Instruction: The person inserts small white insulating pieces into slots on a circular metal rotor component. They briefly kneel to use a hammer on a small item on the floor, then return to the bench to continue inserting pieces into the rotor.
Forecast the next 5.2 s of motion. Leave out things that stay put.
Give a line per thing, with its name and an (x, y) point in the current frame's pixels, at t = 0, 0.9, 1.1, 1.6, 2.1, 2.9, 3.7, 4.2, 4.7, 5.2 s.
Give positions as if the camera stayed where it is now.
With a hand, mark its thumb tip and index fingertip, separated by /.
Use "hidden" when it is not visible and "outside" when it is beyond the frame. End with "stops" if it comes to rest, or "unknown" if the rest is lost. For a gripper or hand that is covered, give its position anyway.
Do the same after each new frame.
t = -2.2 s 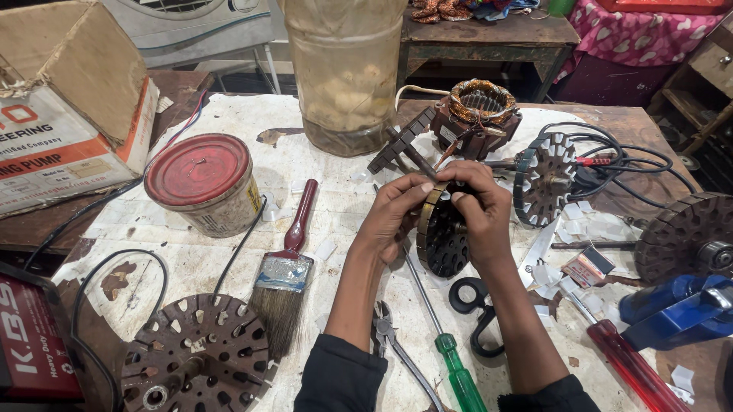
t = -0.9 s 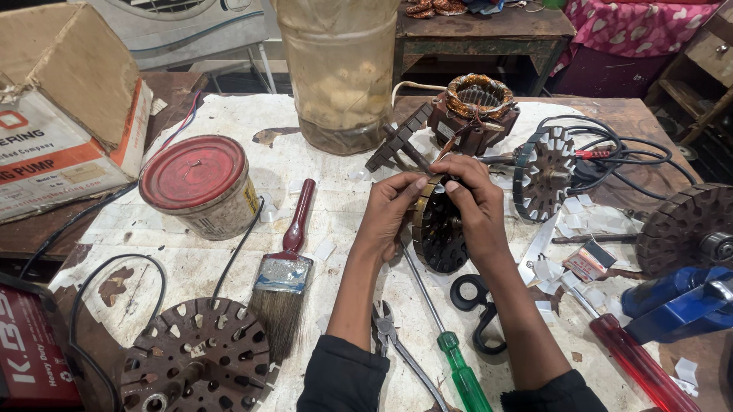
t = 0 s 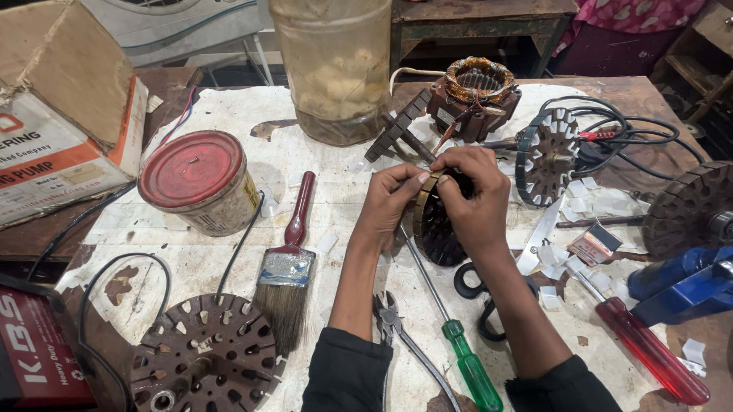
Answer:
dark slotted metal rotor: (441, 219) (453, 217) (451, 217) (452, 218) (449, 221) (445, 228) (446, 228) (452, 209) (432, 192) (434, 192)
black-handled scissors: (508, 275) (508, 275) (508, 275) (508, 275) (508, 275) (508, 275) (508, 275) (508, 275) (518, 269) (522, 269)
small white insulating piece: (428, 172) (451, 175) (451, 176) hidden hidden (434, 196) (439, 194) (455, 168) (424, 151) (428, 149)
left hand: (426, 175)/(431, 180) (433, 176)/(438, 171) (433, 176)/(439, 170) (429, 180)/(434, 174) (426, 183)/(432, 179) (418, 193)/(421, 194) (423, 189)/(430, 189) (451, 180)/(444, 164) (420, 160)/(412, 151) (423, 157)/(414, 147)
right hand: (446, 180)/(441, 167) (464, 177)/(447, 161) (465, 181)/(447, 161) (455, 177)/(441, 163) (448, 185)/(436, 169) (441, 197)/(423, 174) (443, 196)/(434, 172) (467, 165)/(468, 151) (530, 206)/(565, 211) (537, 224)/(559, 211)

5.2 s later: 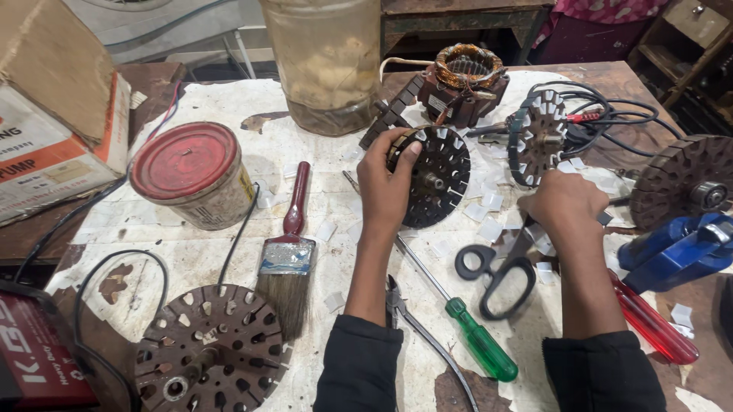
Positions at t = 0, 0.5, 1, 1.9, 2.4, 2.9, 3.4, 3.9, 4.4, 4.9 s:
dark slotted metal rotor: (428, 177) (433, 175) (432, 175) (428, 174) (426, 175) (427, 174) (436, 174) (444, 176) stops
black-handled scissors: (514, 251) (515, 255) (518, 282) (500, 253) (516, 236) (560, 208) (577, 194) (576, 227) (583, 226) (600, 204)
left hand: (416, 143)/(407, 134) (423, 140)/(415, 131) (422, 140)/(414, 130) (418, 140)/(409, 131) (417, 141)/(408, 132) (419, 141)/(408, 124) (434, 135)/(429, 128) (447, 137)/(438, 127) (450, 138)/(443, 127) (436, 135)/(430, 127)
right hand: (527, 207)/(547, 194) (536, 196)/(548, 188) (512, 205)/(537, 220) (479, 139)/(489, 151) (445, 139)/(451, 139) (447, 147)/(450, 138) (457, 147)/(456, 132) (464, 143)/(464, 134) (468, 167)/(477, 148) (479, 155)/(471, 138)

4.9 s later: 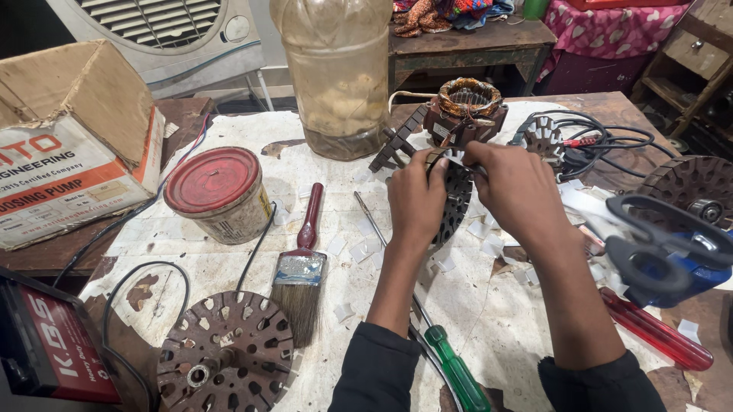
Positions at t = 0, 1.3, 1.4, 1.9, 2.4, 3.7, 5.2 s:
black-handled scissors: (596, 220) (611, 229) (613, 230) (605, 226) (585, 214) (603, 206) (540, 268)
small white insulating piece: hidden hidden hidden (444, 156) hidden hidden (430, 156)
left hand: (442, 159)/(437, 153) (459, 165)/(454, 150) (460, 165)/(452, 151) (440, 161)/(433, 154) (444, 160)/(435, 154) (456, 162)/(448, 153) (424, 161)/(418, 148)
right hand: (482, 178)/(474, 162) (478, 167)/(478, 158) (479, 168)/(477, 159) (473, 173)/(474, 162) (473, 171)/(461, 153) (477, 175)/(474, 168) (453, 154)/(452, 145)

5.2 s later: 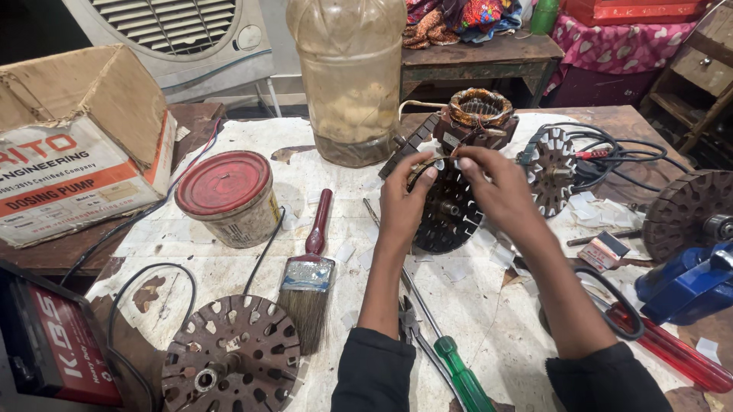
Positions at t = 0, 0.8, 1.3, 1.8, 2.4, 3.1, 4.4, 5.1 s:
left hand: (434, 170)/(428, 157) (447, 171)/(446, 162) (447, 172)/(446, 165) (445, 170)/(437, 166) (414, 166)/(417, 182) (395, 171)/(412, 186) (415, 186)/(409, 168) (448, 179)/(447, 173)
right hand: (464, 164)/(462, 155) (463, 163)/(455, 163) (459, 173)/(456, 163) (467, 178)/(456, 160) (497, 193)/(490, 201) (497, 207)/(498, 204) (458, 244)/(452, 242) (456, 183)/(457, 160)

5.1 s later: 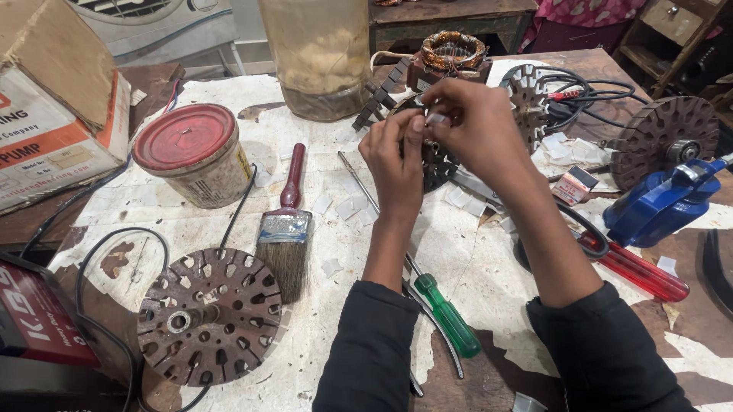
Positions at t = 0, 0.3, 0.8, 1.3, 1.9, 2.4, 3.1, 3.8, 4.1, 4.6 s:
small white insulating piece: (435, 119) (421, 114) (415, 117) (424, 102) (424, 106) (415, 115) (428, 118) (412, 123) (425, 128) (441, 112)
left hand: (420, 121)/(420, 117) (412, 113)/(412, 116) (408, 112)/(407, 112) (416, 115)/(415, 107) (417, 114)/(417, 106) (408, 113)/(414, 111) (419, 117)/(420, 116) (404, 118)/(412, 121) (418, 121)/(421, 126) (374, 116)/(375, 113)
right hand: (429, 126)/(429, 101) (422, 125)/(420, 94) (418, 125)/(412, 89) (429, 118)/(425, 98) (432, 113)/(428, 105) (421, 114)/(420, 109) (430, 118)/(420, 110) (419, 122)/(414, 117) (430, 124)/(423, 122) (449, 111)/(442, 102)

